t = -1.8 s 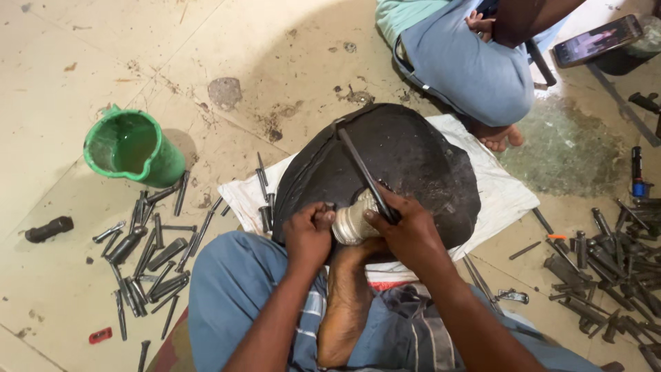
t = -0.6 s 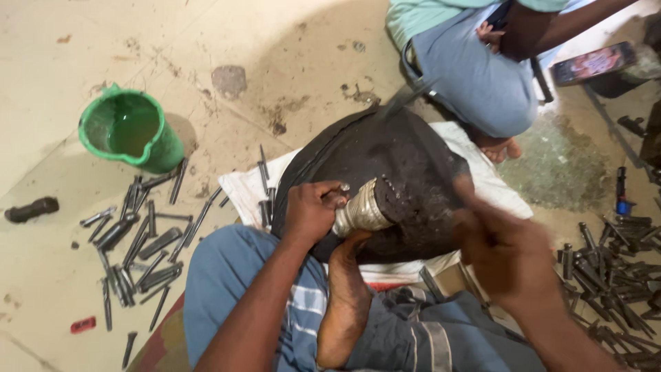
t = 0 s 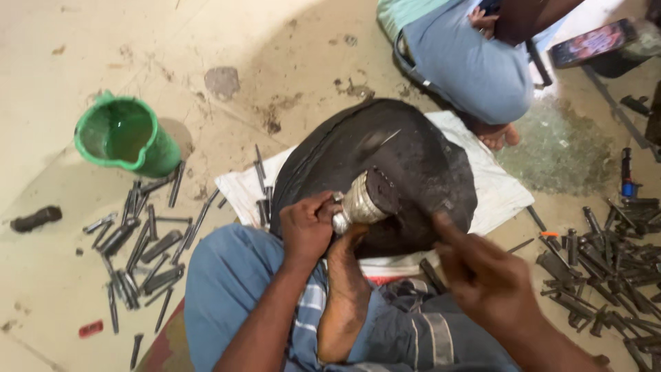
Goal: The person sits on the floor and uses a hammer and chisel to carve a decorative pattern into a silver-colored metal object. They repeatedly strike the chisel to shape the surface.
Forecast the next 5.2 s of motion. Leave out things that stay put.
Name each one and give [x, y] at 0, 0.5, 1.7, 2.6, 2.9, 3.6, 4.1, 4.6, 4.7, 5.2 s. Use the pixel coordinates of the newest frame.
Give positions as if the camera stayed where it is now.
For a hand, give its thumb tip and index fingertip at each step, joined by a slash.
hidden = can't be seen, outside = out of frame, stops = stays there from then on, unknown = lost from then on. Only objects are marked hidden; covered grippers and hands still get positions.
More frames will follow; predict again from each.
dark-handled hammer: [415, 196] [400, 218] [397, 263] [397, 263] [397, 263] [397, 263] [397, 263] [429, 263] stops
engraved silver ornament: [364, 202] [364, 202] [355, 207] [372, 210] [378, 209] stops
short thick steel chisel: [338, 200] [338, 211] [324, 219] [321, 215] [272, 231] [166, 267] [96, 291] stops
left hand: [332, 202]/[331, 192] [332, 214]/[329, 203] [329, 222]/[323, 217] [319, 213]/[313, 211] [132, 254]/[129, 252] [118, 273]/[105, 259] [187, 201]/[188, 184] [265, 180]/[267, 185] [263, 181]/[265, 184] [270, 187]/[272, 184]
right hand: [437, 257]/[436, 218] [435, 277]/[435, 247] [378, 184]/[378, 173] [402, 210]/[404, 182] [384, 243]/[383, 222] [386, 241]/[379, 227] [374, 247]/[375, 233] [419, 291]/[422, 277] [420, 294]/[423, 279] [422, 292]/[423, 273]

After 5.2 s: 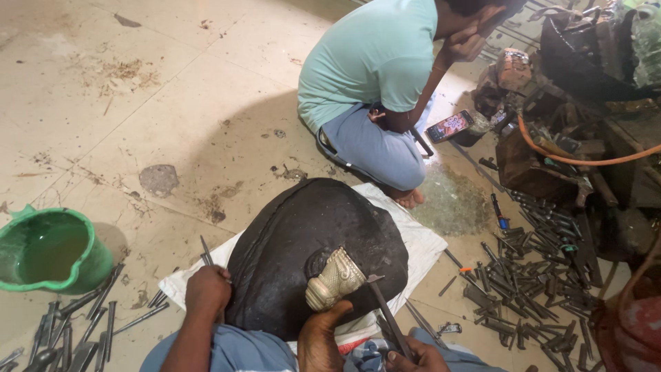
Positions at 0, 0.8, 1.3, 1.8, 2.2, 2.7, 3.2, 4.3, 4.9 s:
dark-handled hammer: [389, 318] [387, 273] [356, 240] [340, 287] [379, 293] [377, 316] [381, 322] [369, 258] [279, 247]
engraved silver ornament: [335, 280] [335, 280] [335, 280] [335, 280] [335, 280] [335, 280] [335, 280] [335, 280] [317, 286]
slim steel chisel: [224, 281] [318, 258] [321, 266] [326, 273] [327, 276] [334, 283] [337, 290] [297, 272] [292, 273]
left hand: [225, 277]/[226, 273] [317, 260]/[319, 251] [321, 270]/[327, 267] [321, 276]/[326, 263] [324, 276]/[328, 268] [322, 290]/[332, 277] [340, 305]/[336, 285] [304, 274]/[302, 271] [296, 276]/[292, 271]
right hand: [387, 348]/[383, 330] [415, 316]/[420, 296] [405, 297]/[401, 258] [401, 339]/[388, 301] [416, 346]/[410, 315] [417, 367]/[411, 336] outside/[415, 351] [370, 289]/[375, 261] [315, 265]/[326, 254]

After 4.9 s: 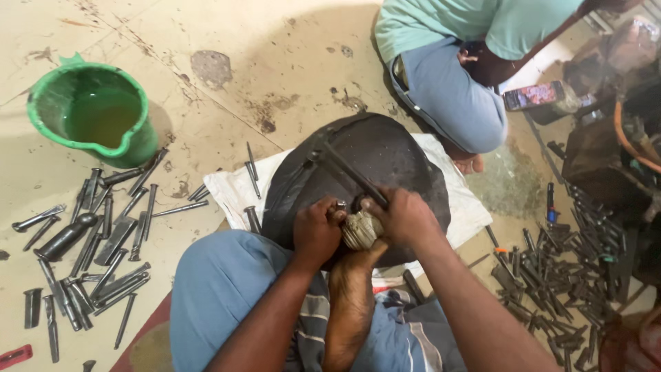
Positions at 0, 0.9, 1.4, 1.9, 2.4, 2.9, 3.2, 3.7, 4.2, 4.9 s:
dark-handled hammer: [353, 176] [441, 229] [431, 251] [410, 265] [417, 279] [492, 243] [412, 186] [392, 164] [421, 200] [395, 225]
engraved silver ornament: [362, 227] [377, 217] [377, 217] [377, 217] [377, 217] [377, 217] [371, 217] stops
slim steel chisel: [339, 208] [356, 205] [361, 216] [363, 228] [371, 235] [328, 204] [343, 214] [332, 203] [344, 197] [351, 211]
left hand: [344, 211]/[341, 205] [355, 209]/[360, 201] [361, 225]/[360, 212] [359, 227]/[371, 219] [378, 244]/[377, 231] [335, 206]/[334, 200] [348, 213]/[343, 207] [340, 208]/[335, 201] [347, 200]/[352, 198] [345, 204]/[357, 197]
right hand: [370, 207]/[380, 198] [458, 273]/[455, 225] [444, 311]/[444, 271] [442, 329]/[439, 298] [434, 333]/[437, 311] [446, 268]/[463, 247] [396, 219]/[400, 194] [390, 198]/[396, 191] [447, 252]/[446, 215] [446, 288]/[443, 249]

